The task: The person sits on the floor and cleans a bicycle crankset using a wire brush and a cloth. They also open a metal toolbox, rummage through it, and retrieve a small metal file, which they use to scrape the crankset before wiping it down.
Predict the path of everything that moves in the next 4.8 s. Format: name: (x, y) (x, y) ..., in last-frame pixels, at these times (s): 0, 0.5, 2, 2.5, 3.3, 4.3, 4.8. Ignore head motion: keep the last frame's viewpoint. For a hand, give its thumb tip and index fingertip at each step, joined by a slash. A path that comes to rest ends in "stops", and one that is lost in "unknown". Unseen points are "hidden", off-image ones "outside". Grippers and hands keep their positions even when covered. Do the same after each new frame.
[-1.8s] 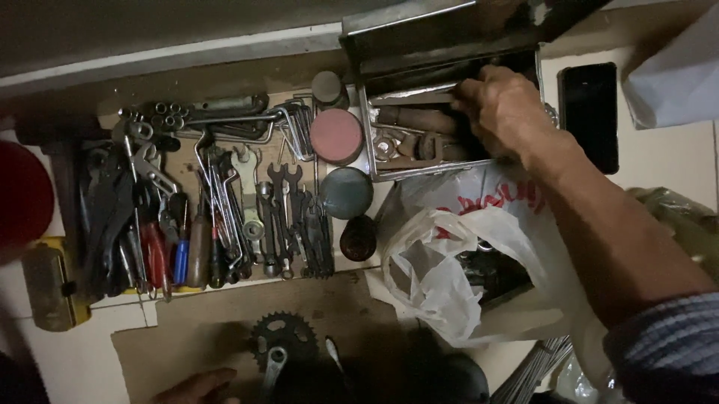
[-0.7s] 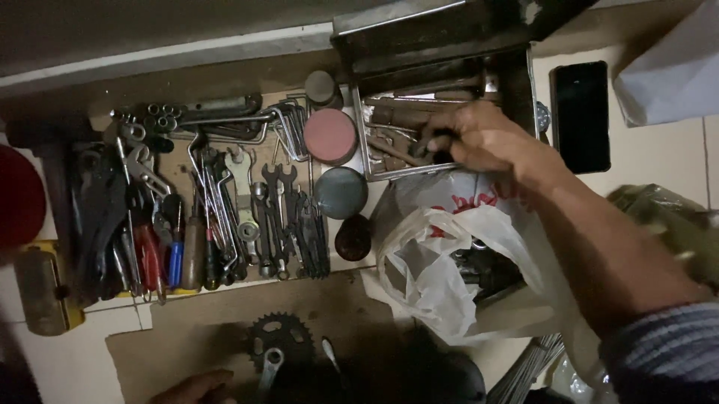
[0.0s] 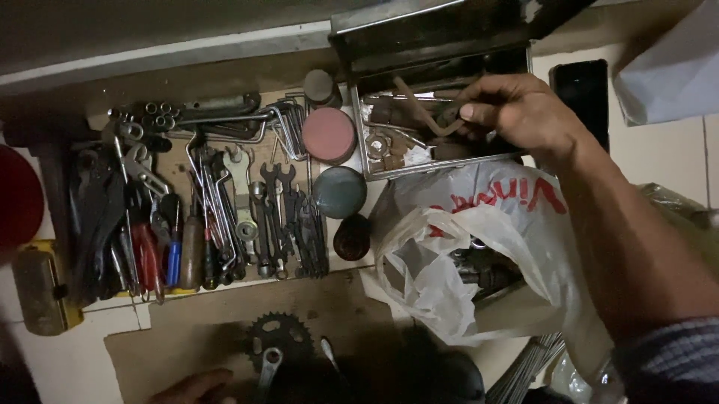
rusty L-shaped metal tool: (427, 114) (428, 122) (418, 251) (400, 247) (393, 283) hidden hidden
round dark metal piece: (449, 114) (455, 123) (417, 221) (422, 210) (433, 183) (423, 143) (407, 149)
left hand: (232, 398)/(232, 372) (274, 341)/(272, 315) (425, 267)/(397, 276) (430, 257)/(422, 251) (411, 296)/(388, 310) unknown
right hand: (463, 114)/(454, 110) (465, 118)/(466, 114) (428, 208)/(435, 221) (447, 223)/(425, 193) (445, 200)/(427, 169) (445, 149)/(414, 126) (426, 151)/(393, 139)

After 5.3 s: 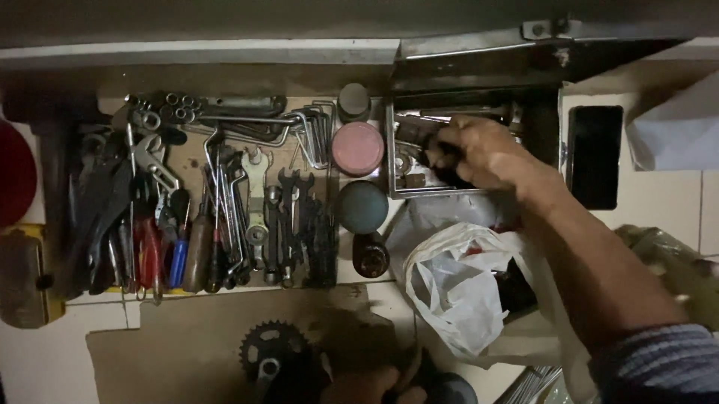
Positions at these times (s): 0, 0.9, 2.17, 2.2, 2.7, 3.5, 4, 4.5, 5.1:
rusty L-shaped metal tool: (411, 368) (453, 188) (434, 168) (434, 168) (434, 168) hidden hidden hidden hidden
left hand: (424, 389)/outside (439, 223)/(432, 210) (322, 366)/(337, 349) (306, 372)/(321, 352) outside outside outside outside outside
right hand: (459, 152)/(441, 136) (652, 168)/(679, 138) (506, 152)/(495, 156) (505, 153)/(494, 156) (519, 172)/(500, 130) outside outside outside outside

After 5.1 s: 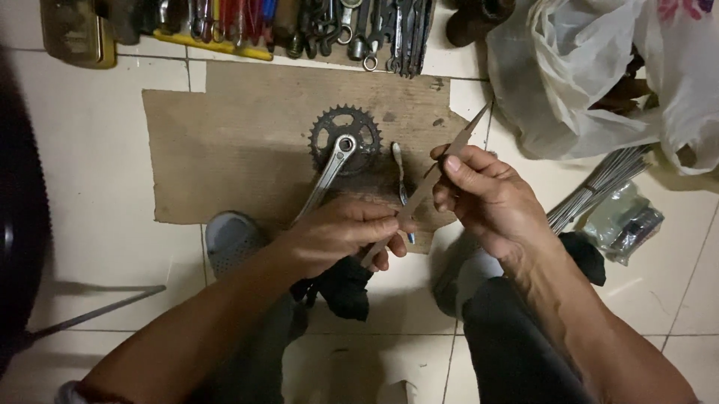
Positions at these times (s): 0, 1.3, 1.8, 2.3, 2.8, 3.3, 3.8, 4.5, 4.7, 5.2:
small rusty metal file: (426, 186) (437, 173) (433, 175) (434, 182) (403, 150) (424, 168) (430, 176) (434, 178) (435, 179) (446, 167)
left hand: (396, 222)/(411, 227) (403, 221)/(406, 211) (409, 221)/(406, 208) (341, 185)/(324, 165) (334, 183)/(320, 196) (329, 196)/(320, 202) (325, 200)/(312, 200) (324, 207)/(307, 195) (322, 199)/(301, 187) (366, 221)/(361, 211)
right hand: (446, 159)/(440, 161) (451, 157)/(438, 145) (451, 154)/(438, 138) (436, 149)/(431, 135) (407, 154)/(404, 145) (416, 158)/(420, 145) (422, 158)/(432, 152) (433, 168)/(444, 161) (441, 192)/(466, 161) (453, 190)/(463, 180)

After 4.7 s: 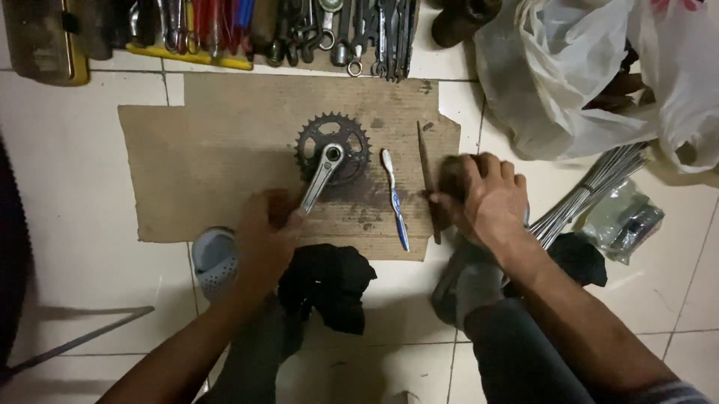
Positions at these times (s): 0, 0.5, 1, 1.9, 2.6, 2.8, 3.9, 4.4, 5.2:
small rusty metal file: (428, 183) (439, 169) (438, 180) (383, 189) (375, 186) (370, 191) stops
steel wool scouring pad: (478, 167) (470, 160) (458, 187) (437, 177) (365, 195) (390, 147) (386, 145) (374, 165) (386, 157)
left hand: (311, 210)/(288, 198) (358, 231)/(353, 221) (423, 240)/(412, 237) (366, 223)/(373, 234) (360, 224)/(364, 238) (361, 228)/(365, 239) (352, 238)/(364, 239) (339, 235)/(355, 227) (356, 221)/(364, 229)
right hand: (435, 196)/(460, 163) (448, 193)/(458, 182) (439, 207)/(447, 200) (433, 217)/(446, 159) (386, 203)/(379, 186) (394, 161)/(395, 154) (389, 164)/(399, 158) (373, 174)/(385, 164) (370, 184)/(384, 164)

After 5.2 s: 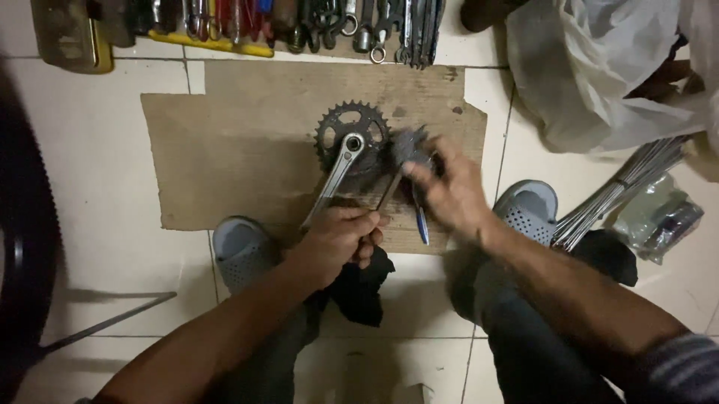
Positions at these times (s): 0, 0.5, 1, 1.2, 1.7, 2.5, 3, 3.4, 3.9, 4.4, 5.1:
small rusty metal file: (391, 189) (392, 180) (385, 187) (386, 191) (383, 176) (384, 179) (394, 165) (387, 171) (400, 186) (397, 156) (400, 198)
steel wool scouring pad: (409, 148) (392, 174) (436, 127) (410, 158) (388, 166) (442, 140) (494, 117) (467, 203) (453, 239) (463, 189) (459, 147)
blue and white toothbrush: (418, 204) (418, 204) (418, 204) (418, 204) (418, 204) (418, 204) (418, 204) (418, 204) (418, 204) (418, 204) (455, 128)
left hand: (376, 213)/(383, 221) (351, 216)/(370, 219) (368, 220)/(374, 219) (361, 218)/(375, 217) (349, 212)/(359, 217) (353, 213)/(357, 207) (346, 196)/(352, 179) (324, 174)/(350, 165) (438, 196)/(431, 200) (388, 202)/(409, 204) (401, 223)/(408, 227)
right hand: (392, 176)/(406, 155) (387, 183)/(401, 170) (426, 142)/(438, 132) (403, 170)/(417, 148) (385, 182)/(397, 172) (440, 131)/(442, 115) (480, 135)/(492, 97) (457, 209)/(451, 183) (429, 228)/(434, 208) (451, 208)/(461, 180) (459, 170)/(468, 145)

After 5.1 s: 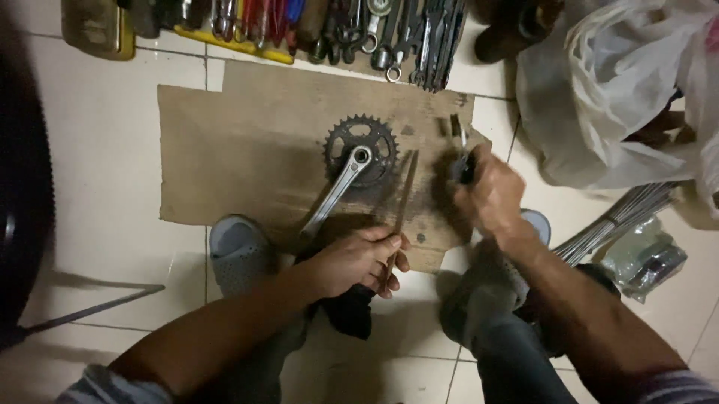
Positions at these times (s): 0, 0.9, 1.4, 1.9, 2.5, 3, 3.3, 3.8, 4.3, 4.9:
small rusty metal file: (402, 213) (391, 220) (400, 203) (394, 216) (393, 215) (391, 214) stops
steel wool scouring pad: (463, 169) (476, 124) (401, 230) (406, 183) (400, 189) (408, 181) (397, 208) (387, 199) (395, 190) (410, 163)
blue and white toothbrush: (463, 151) (459, 77) (462, 93) stops
left hand: (401, 238)/(406, 242) (389, 267)/(388, 266) (404, 266)/(402, 262) (395, 265)/(389, 261) (390, 262)/(385, 264) (387, 260)/(372, 243) (387, 260)/(370, 245) (388, 261)/(372, 246) (389, 257)/(385, 254) (381, 255)/(381, 243)
right hand: (460, 192)/(471, 169) (450, 137)/(494, 107) (393, 244)/(404, 212) (400, 201)/(404, 189) (404, 193)/(409, 187) (408, 191)/(416, 181) (414, 176)/(417, 166) (399, 196)/(398, 187) (396, 193)/(402, 187) (409, 175)/(417, 152)

